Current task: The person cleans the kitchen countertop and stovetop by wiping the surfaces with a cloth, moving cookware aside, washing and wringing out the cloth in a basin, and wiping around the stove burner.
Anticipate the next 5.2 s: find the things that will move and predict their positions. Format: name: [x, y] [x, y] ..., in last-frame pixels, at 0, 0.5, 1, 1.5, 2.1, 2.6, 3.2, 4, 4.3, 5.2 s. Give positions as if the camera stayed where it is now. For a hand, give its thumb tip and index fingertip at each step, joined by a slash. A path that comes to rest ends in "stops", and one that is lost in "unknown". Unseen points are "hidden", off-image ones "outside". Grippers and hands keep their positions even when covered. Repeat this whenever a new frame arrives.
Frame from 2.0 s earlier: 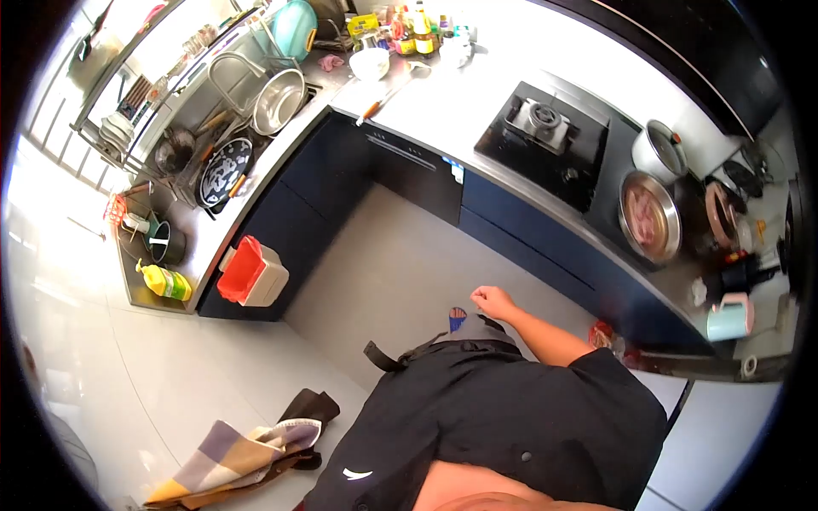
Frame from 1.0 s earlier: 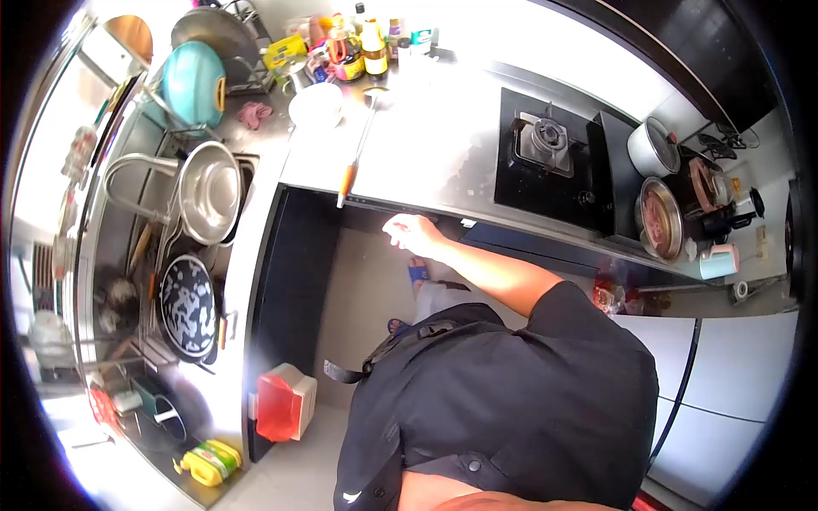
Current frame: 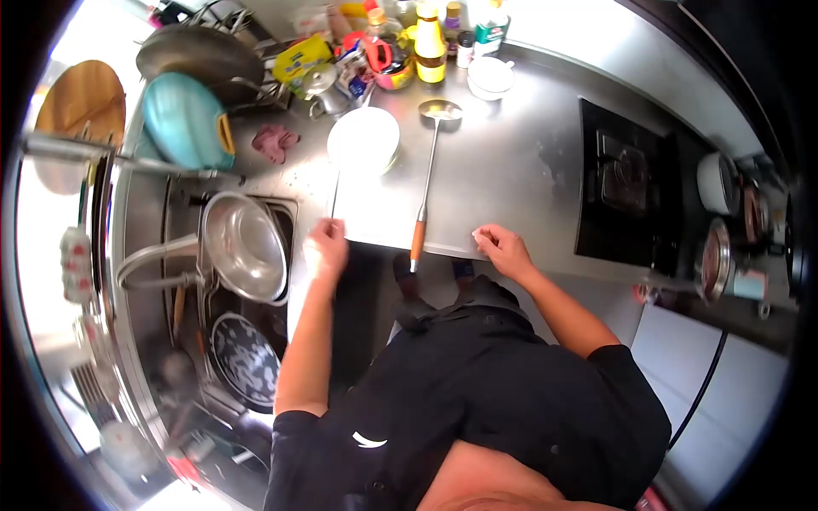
steel ladle with wooden handle: [428, 179] [428, 174] [423, 178] [278, 251] [268, 257] [281, 225] [293, 209] [290, 194] [298, 200] [301, 180]
pink cleaning cloth: [274, 142] [274, 142] [274, 142] [270, 141] [288, 154] [453, 167] [516, 213] [520, 208] [549, 147] [552, 142]
left hand: [343, 226]/[337, 226] [424, 248]/[408, 240] [394, 258]/[380, 260] [318, 324]/[312, 332] [309, 324]/[303, 329] [311, 295]/[310, 303] [313, 276]/[308, 283] [306, 264]/[301, 267] [313, 263]/[304, 264] [314, 241]/[304, 248]
right hand: [478, 236]/[479, 234] [458, 243]/[459, 240] [462, 225]/[461, 224] [282, 161]/[268, 153] [257, 154]/[260, 154] [478, 167]/[461, 159] [509, 247]/[517, 227] [496, 215]/[509, 191] [526, 149]/[541, 130] [535, 143]/[545, 128]

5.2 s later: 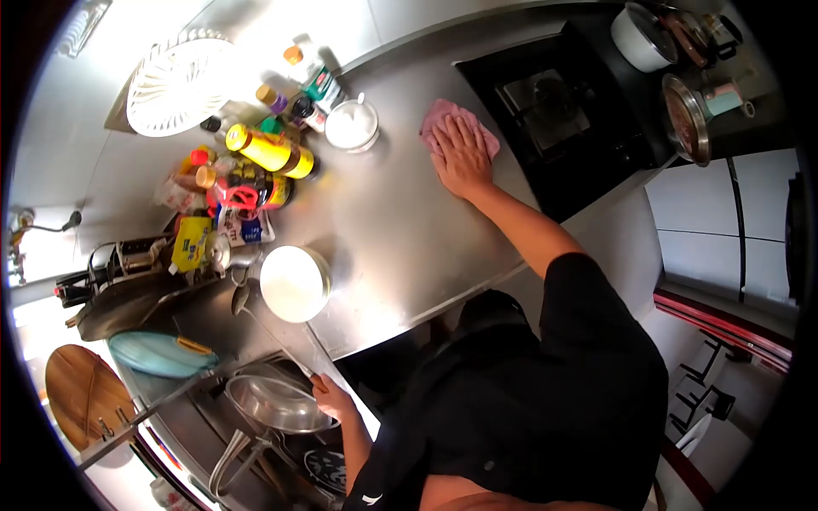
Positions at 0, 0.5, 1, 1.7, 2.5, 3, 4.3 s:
steel ladle with wooden handle: [275, 337] [268, 334] [267, 323] [278, 286] stops
pink cleaning cloth: [456, 133] [428, 172] [419, 220] [446, 128] [434, 72] [389, 147] [411, 75]
small white seasoning jar with spoon: [353, 125] [353, 125] [353, 125] [353, 125] [357, 136] [373, 304] [390, 319]
left hand: [322, 374]/[320, 380] [317, 365]/[321, 373] [323, 359]/[304, 360] [379, 207]/[345, 199] [383, 148]/[334, 113] [403, 310]/[340, 282] [414, 334]/[350, 305]
right hand: [439, 158]/[438, 134] [417, 205]/[405, 187] [424, 244]/[408, 229] [437, 154]/[428, 132] [421, 90]/[418, 73] [394, 162]/[377, 153] [392, 91]/[386, 80]

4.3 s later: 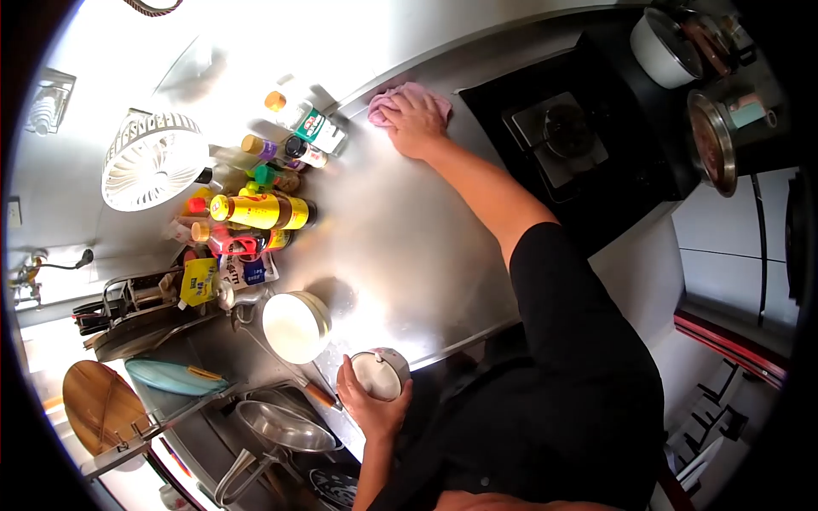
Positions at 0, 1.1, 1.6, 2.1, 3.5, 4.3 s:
pink cleaning cloth: [409, 107] [451, 134] [526, 259] [618, 206] [656, 201] [614, 223]
small white seasoning jar with spoon: [380, 374] [365, 212] [371, 179] [371, 182] stops
left hand: [406, 386]/[342, 358] [389, 229]/[343, 185] [394, 193]/[355, 151] [398, 196]/[341, 155] [496, 385]/[475, 382] [552, 211]/[533, 214]
right hand: [390, 127]/[383, 114] [437, 159]/[436, 133] [530, 287]/[522, 263] [608, 228]/[609, 215] [644, 219]/[644, 201] [619, 243]/[609, 230]

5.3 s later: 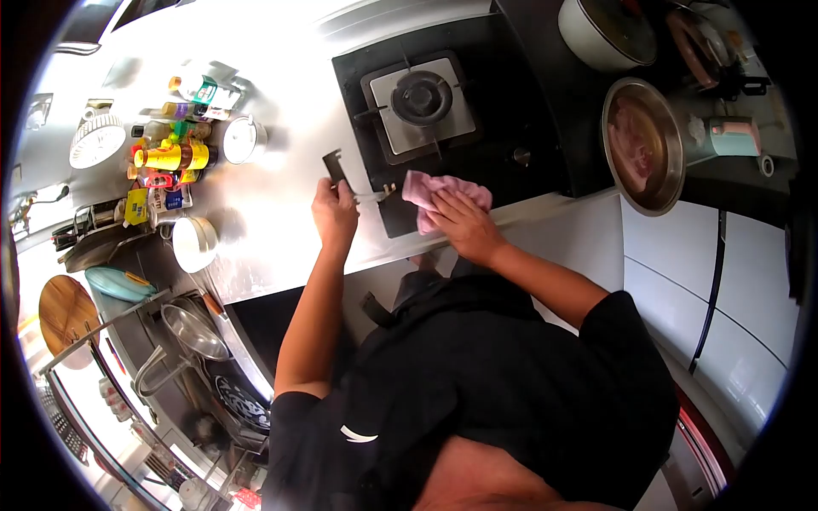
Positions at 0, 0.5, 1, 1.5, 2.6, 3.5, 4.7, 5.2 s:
pink cleaning cloth: [444, 199] [367, 166] [472, 197] [475, 195] [458, 194] [442, 179] [474, 55] [391, 54]
L-shaped metal bracket: [350, 189] [314, 262] [300, 227] stops
square black burner grate: [421, 106] [421, 106] [421, 106] [417, 106] [299, 204] [272, 299] [275, 289] [277, 286]
left hand: [344, 182]/[344, 189] [309, 254]/[309, 259] [294, 223]/[287, 223] [374, 123]/[365, 110] [256, 251]/[250, 257] [256, 330]/[255, 339] [259, 326]/[257, 337] [266, 328]/[266, 337]
right hand: [445, 229]/[432, 207] [354, 207]/[355, 169] [459, 228]/[462, 193] [460, 225]/[464, 191] [455, 223]/[444, 197] [431, 203]/[429, 175] [456, 77]/[456, 49] [404, 76]/[376, 64]

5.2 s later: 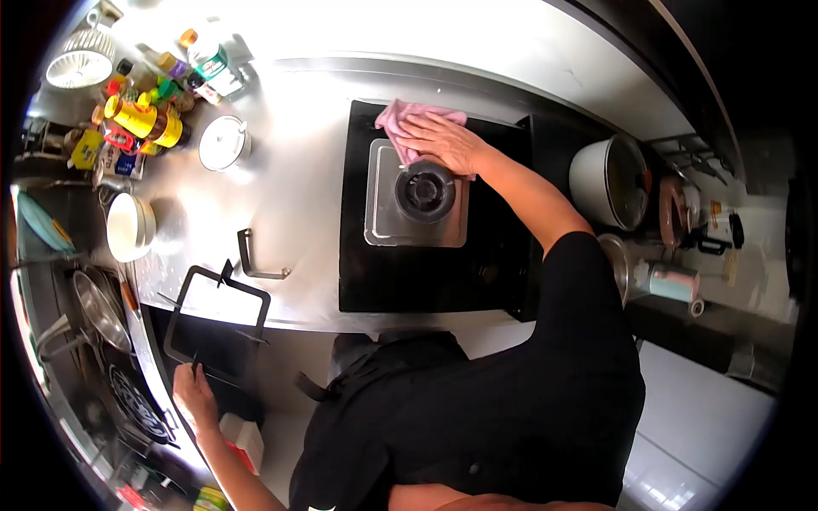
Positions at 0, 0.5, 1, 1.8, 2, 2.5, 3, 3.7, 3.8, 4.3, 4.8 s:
pink cleaning cloth: [417, 130] [375, 110] [501, 118] [500, 105] [458, 101] [326, 110] [362, 119] [347, 217] [355, 256] [361, 216] [409, 251]
right hand: [417, 158]/[398, 133] [373, 126]/[356, 110] [490, 115]/[499, 101] [498, 105]/[496, 92] [440, 107]/[441, 83] [317, 123]/[308, 104] [365, 112]/[374, 85] [333, 253]/[326, 218] [344, 287]/[335, 254] [347, 236]/[345, 209] [397, 270]/[398, 244]

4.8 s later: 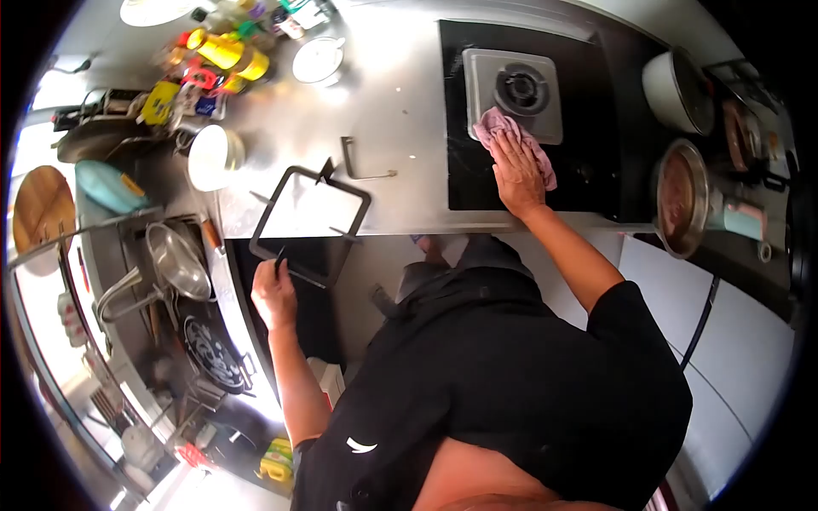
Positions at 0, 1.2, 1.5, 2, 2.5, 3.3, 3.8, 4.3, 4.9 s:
pink cleaning cloth: [514, 144] [561, 146] [576, 118] [580, 78] [546, 25] [601, 77] [556, 155] [609, 211] [580, 217]
square black burner grate: [309, 225] [317, 186] stops
left hand: [282, 261]/[279, 267] [290, 227]/[286, 227] [292, 229]/[276, 220] [288, 280]/[273, 277] [360, 317]/[356, 320] [346, 305]/[342, 308] [335, 294]/[332, 297] [330, 286]/[327, 289] [416, 267]/[410, 267]
right hand: [504, 165]/[503, 138] [534, 142]/[538, 120] [557, 115]/[562, 95] [565, 79]/[569, 58] [532, 25]/[531, 11] [591, 92]/[603, 70] [531, 154]/[555, 138] [598, 204]/[608, 188] [576, 239]/[575, 224]

